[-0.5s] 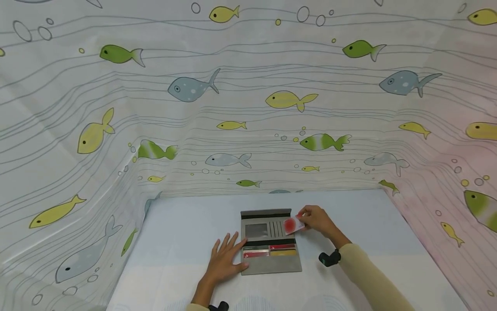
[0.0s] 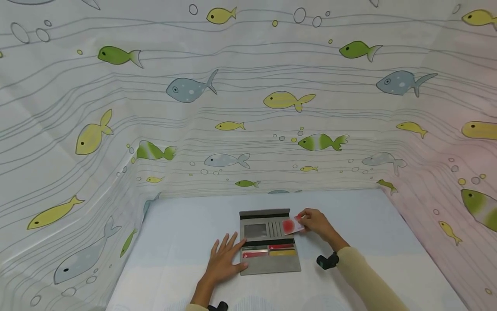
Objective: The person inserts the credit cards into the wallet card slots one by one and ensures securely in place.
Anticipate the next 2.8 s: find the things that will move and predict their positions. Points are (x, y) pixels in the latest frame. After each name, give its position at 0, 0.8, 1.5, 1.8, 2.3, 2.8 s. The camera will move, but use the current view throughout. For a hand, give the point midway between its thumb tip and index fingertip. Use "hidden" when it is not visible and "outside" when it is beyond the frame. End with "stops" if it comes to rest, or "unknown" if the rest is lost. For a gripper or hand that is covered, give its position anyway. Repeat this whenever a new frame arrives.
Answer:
right hand: (295, 221) (286, 226) (282, 227) stops

